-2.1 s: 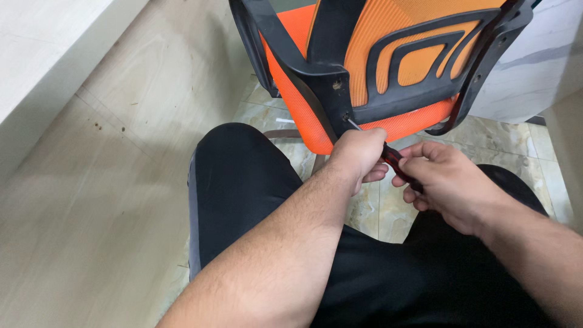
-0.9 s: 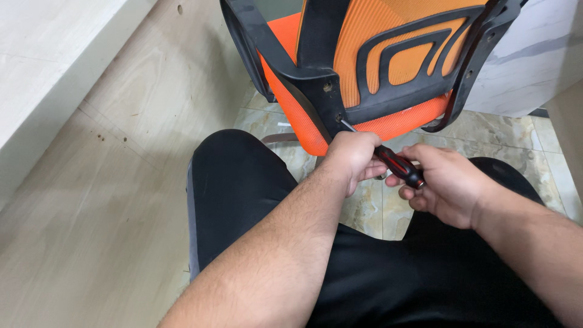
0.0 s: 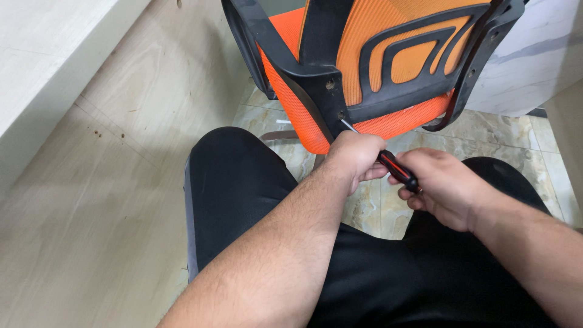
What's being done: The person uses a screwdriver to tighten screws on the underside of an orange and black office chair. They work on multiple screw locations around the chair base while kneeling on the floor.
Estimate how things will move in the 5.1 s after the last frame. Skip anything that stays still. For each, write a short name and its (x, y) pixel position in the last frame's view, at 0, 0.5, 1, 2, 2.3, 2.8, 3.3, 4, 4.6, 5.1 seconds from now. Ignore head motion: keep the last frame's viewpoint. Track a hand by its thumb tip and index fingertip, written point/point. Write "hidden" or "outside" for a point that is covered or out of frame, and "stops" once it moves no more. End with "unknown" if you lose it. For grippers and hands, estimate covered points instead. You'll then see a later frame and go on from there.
left hand: (384, 140)/(384, 147) (380, 138)/(384, 146) (371, 140)/(377, 146) (384, 134)/(381, 147) (385, 136)/(389, 147) (384, 141)/(387, 150) (383, 134)/(390, 147) (379, 140)/(381, 156) stops
right hand: (401, 157)/(393, 167) (400, 158)/(386, 169) (405, 158)/(391, 168) (401, 158)/(397, 160) (408, 152)/(399, 160) (410, 151)/(396, 160) (404, 151)/(397, 159) (398, 173)/(399, 161) (387, 181)/(395, 153) (388, 181)/(399, 164)

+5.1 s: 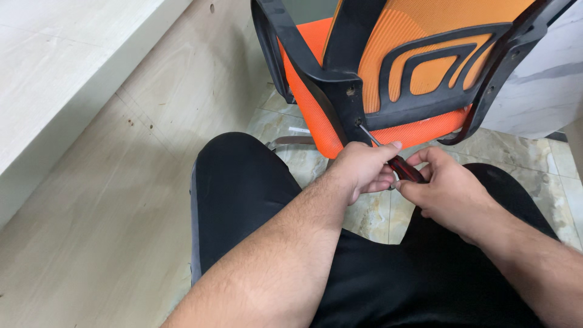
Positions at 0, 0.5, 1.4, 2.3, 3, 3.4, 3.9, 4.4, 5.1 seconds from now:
right hand: (400, 188)/(412, 172) (404, 182)/(409, 173) (398, 180)/(410, 169) (404, 179)/(415, 168) (410, 182)/(415, 168) (413, 170)/(410, 172) (411, 175)/(414, 170) (408, 183)/(418, 163) (415, 166)/(404, 169)

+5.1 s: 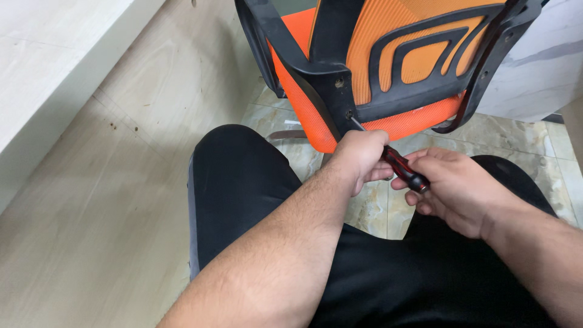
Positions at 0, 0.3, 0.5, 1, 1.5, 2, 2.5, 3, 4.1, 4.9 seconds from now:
right hand: (409, 159)/(398, 162) (403, 159)/(400, 164) (409, 161)/(403, 167) (411, 164)/(398, 177) (404, 169)/(402, 170) (403, 168)/(405, 167) (404, 171)/(405, 166) (411, 172)/(412, 155) (404, 158)/(403, 164) (399, 169)/(407, 155)

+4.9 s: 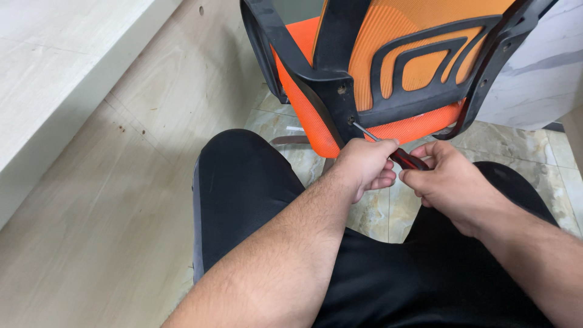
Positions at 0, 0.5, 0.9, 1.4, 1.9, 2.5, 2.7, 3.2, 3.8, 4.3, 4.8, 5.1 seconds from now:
right hand: (402, 173)/(410, 160) (403, 177)/(405, 165) (407, 170)/(409, 155) (404, 175)/(414, 157) (409, 162)/(412, 155) (415, 155)/(397, 168) (405, 174)/(408, 163) (407, 178)/(408, 166) (415, 169)/(413, 167) (422, 167)/(411, 170) (418, 167)/(403, 177) (406, 174)/(407, 160)

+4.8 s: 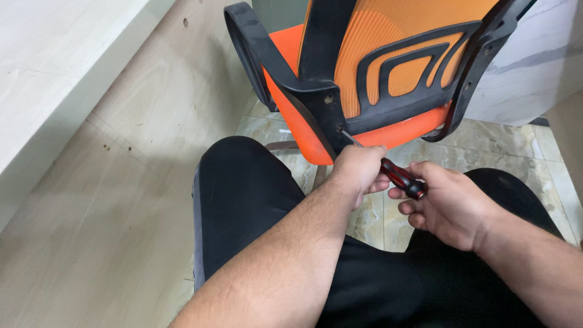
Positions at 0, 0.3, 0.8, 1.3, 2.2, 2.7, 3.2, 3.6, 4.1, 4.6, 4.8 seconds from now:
right hand: (409, 170)/(396, 180) (399, 177)/(399, 164) (398, 177)/(403, 165) (410, 171)/(410, 172) (412, 161)/(398, 173) (412, 171)/(401, 179) (409, 170)/(397, 178) (411, 173)/(396, 184) (402, 176)/(388, 184) (413, 169)/(403, 182) (398, 173)/(403, 168)

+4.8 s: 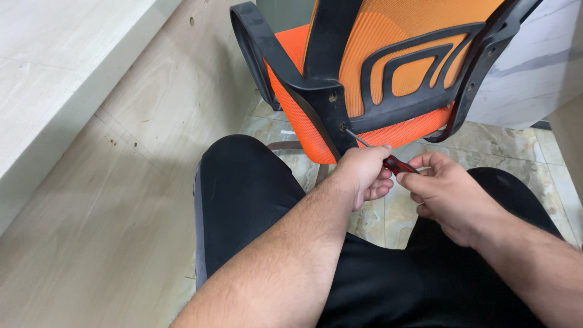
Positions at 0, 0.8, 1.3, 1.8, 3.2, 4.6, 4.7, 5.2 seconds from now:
red and black screwdriver: (391, 162) (394, 159) (395, 161) (394, 161) (391, 148) (456, 137) (463, 137) (501, 147)
orange and black office chair: (372, 82) (372, 82) (372, 82) (372, 82) (372, 82) (383, 79) stops
left hand: (388, 147)/(391, 164) (388, 143)/(390, 163) (391, 142)/(393, 162) (390, 143)/(392, 161) (364, 137)/(347, 145) (328, 119)/(292, 115) (354, 122)/(328, 108) (431, 154)/(405, 135)
right hand: (400, 171)/(405, 166) (403, 165)/(404, 167) (403, 174)/(407, 169) (403, 177)/(405, 162) (415, 154)/(400, 150) (480, 147)/(464, 139) (487, 147)/(472, 138) (527, 158)/(509, 153)

